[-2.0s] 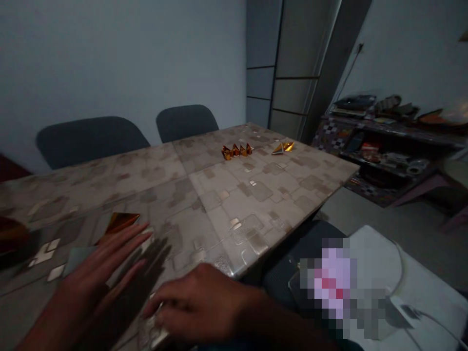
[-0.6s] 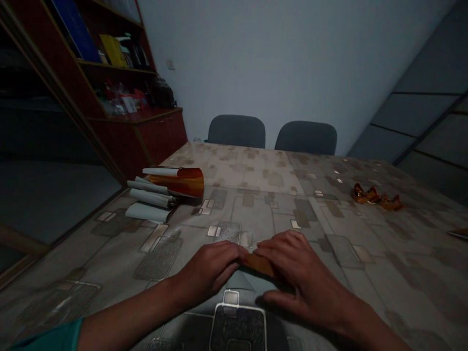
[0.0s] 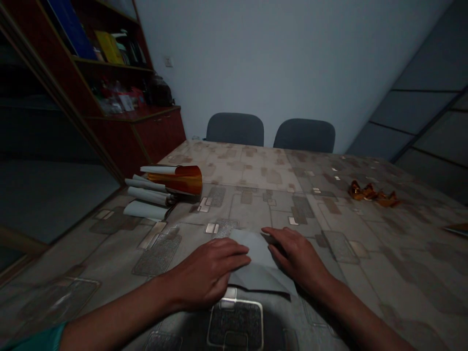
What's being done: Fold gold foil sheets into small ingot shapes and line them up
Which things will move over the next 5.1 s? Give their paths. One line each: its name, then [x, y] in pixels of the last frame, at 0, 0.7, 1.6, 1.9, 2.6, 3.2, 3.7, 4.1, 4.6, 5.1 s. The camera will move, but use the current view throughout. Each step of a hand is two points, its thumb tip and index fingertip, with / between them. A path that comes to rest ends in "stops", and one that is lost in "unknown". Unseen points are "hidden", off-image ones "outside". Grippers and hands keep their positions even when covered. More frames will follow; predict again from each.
gold foil sheet with white backing: [256, 261] [257, 247] [256, 245] [260, 248] [259, 249] [260, 250] [268, 257] [272, 250] [266, 264] [266, 261]
left hand: [234, 274]/[253, 262] [233, 250]/[246, 228] [241, 268]/[254, 265] [243, 266]/[254, 263] [244, 256]/[246, 236] [245, 256]/[249, 247] [250, 272]/[252, 248] [245, 258]/[254, 240] [258, 276]/[257, 282] [252, 282]/[253, 278]
right hand: [273, 245]/[261, 232] [272, 250]/[266, 230] [270, 261]/[263, 261] [278, 257]/[277, 263] [279, 253]/[270, 245] [276, 248]/[264, 233] [283, 258]/[271, 243] [288, 251]/[276, 235] [277, 258]/[270, 247] [285, 265]/[283, 271]

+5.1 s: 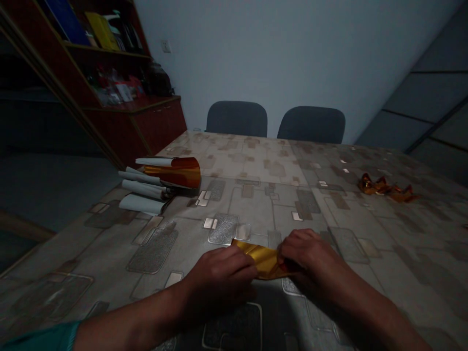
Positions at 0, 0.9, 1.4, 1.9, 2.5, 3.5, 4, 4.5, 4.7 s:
gold foil sheet with white backing: [266, 261] [262, 259] [260, 260] [257, 255] [257, 269] [262, 271] [264, 273] [269, 277] [276, 279]
left hand: [251, 281]/[252, 277] [245, 279]/[254, 256] [236, 279]/[249, 266] [232, 264]/[253, 258] [251, 277]/[255, 270] [258, 268]/[255, 272] [255, 339]/[267, 292] unknown
right hand: [287, 264]/[284, 270] [289, 245]/[275, 223] [284, 251]/[276, 250] unknown

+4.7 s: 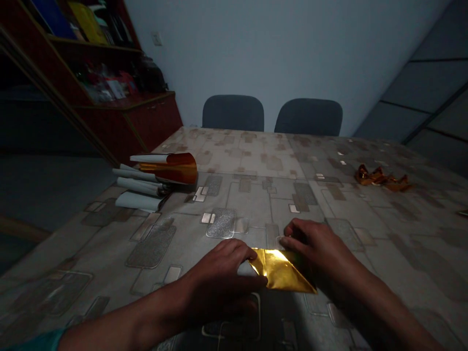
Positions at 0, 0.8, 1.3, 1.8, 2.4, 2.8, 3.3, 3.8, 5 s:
gold foil sheet with white backing: [273, 269] [268, 254] [268, 262] [265, 271] [265, 268] [263, 259] [255, 256] [255, 254] [259, 258]
left hand: [255, 308]/[264, 284] [245, 265]/[257, 262] [245, 268]/[259, 269] [247, 276]/[261, 273] [263, 316]/[269, 274] [251, 283]/[264, 262] [241, 271]/[237, 272] [250, 315]/[259, 288] [245, 278]/[244, 278]
right hand: [284, 240]/[289, 245] [285, 260]/[274, 246] [295, 266]/[282, 275] [277, 283]/[273, 292] [269, 286]/[265, 293] [268, 277]/[265, 286] [265, 267]/[270, 274] [261, 264]/[266, 270] [271, 266]/[271, 266]

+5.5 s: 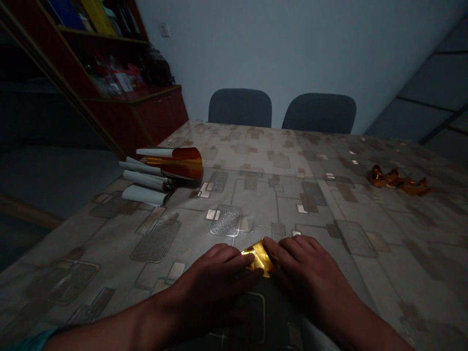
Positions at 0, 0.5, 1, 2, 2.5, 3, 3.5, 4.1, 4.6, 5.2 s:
right hand: [272, 268]/[264, 254] [271, 292]/[259, 279] [269, 284]/[262, 277] [283, 251]/[279, 253] [284, 263]/[282, 273] [284, 270]/[280, 274] [279, 269]/[277, 275] [273, 264]/[271, 266] [274, 252]/[272, 257] [272, 250]/[273, 257]

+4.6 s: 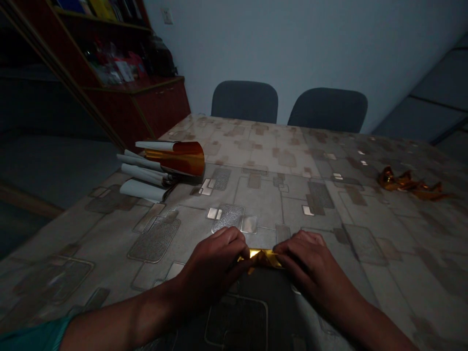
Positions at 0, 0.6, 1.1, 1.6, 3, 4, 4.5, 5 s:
gold foil sheet with white backing: [263, 258] [264, 259] [264, 258] [257, 259] [265, 258] [263, 224] [268, 234] [265, 233]
left hand: [250, 260]/[246, 262] [247, 257]/[250, 260] [251, 257]/[251, 257] [250, 258]/[256, 257] [247, 258]/[252, 253] [244, 220]/[239, 219] [256, 230]/[246, 220] [253, 228]/[243, 220]
right hand: [278, 257]/[276, 262] [277, 254]/[277, 261] [277, 253]/[278, 260] [271, 263]/[265, 260] [273, 254]/[268, 249] [273, 268]/[263, 255] [282, 299]/[271, 286] [276, 304]/[290, 328]

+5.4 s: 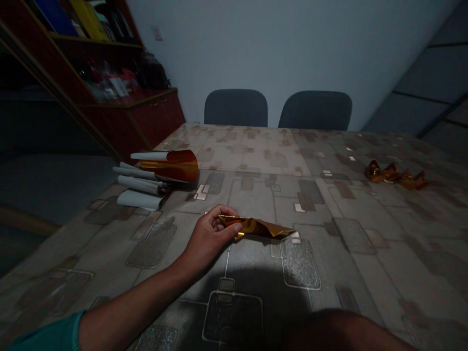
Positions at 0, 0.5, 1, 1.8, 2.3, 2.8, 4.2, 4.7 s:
gold foil sheet with white backing: [258, 228] [264, 256] [267, 255] [268, 252] [267, 240] [259, 243] [271, 259] [267, 251]
left hand: [245, 225]/[236, 220] [255, 251]/[253, 250] [260, 252]/[257, 252] [250, 228]/[257, 236] [270, 263]/[273, 266] [263, 248]/[264, 245] [263, 249]/[255, 247] [273, 259]/[274, 249]
right hand: [274, 346]/[257, 314] [272, 253]/[265, 254] [275, 250]/[274, 265] [272, 246]/[269, 252] [278, 239]/[281, 237] [281, 240]/[274, 245] [271, 255]/[276, 261] [274, 251]/[276, 252]

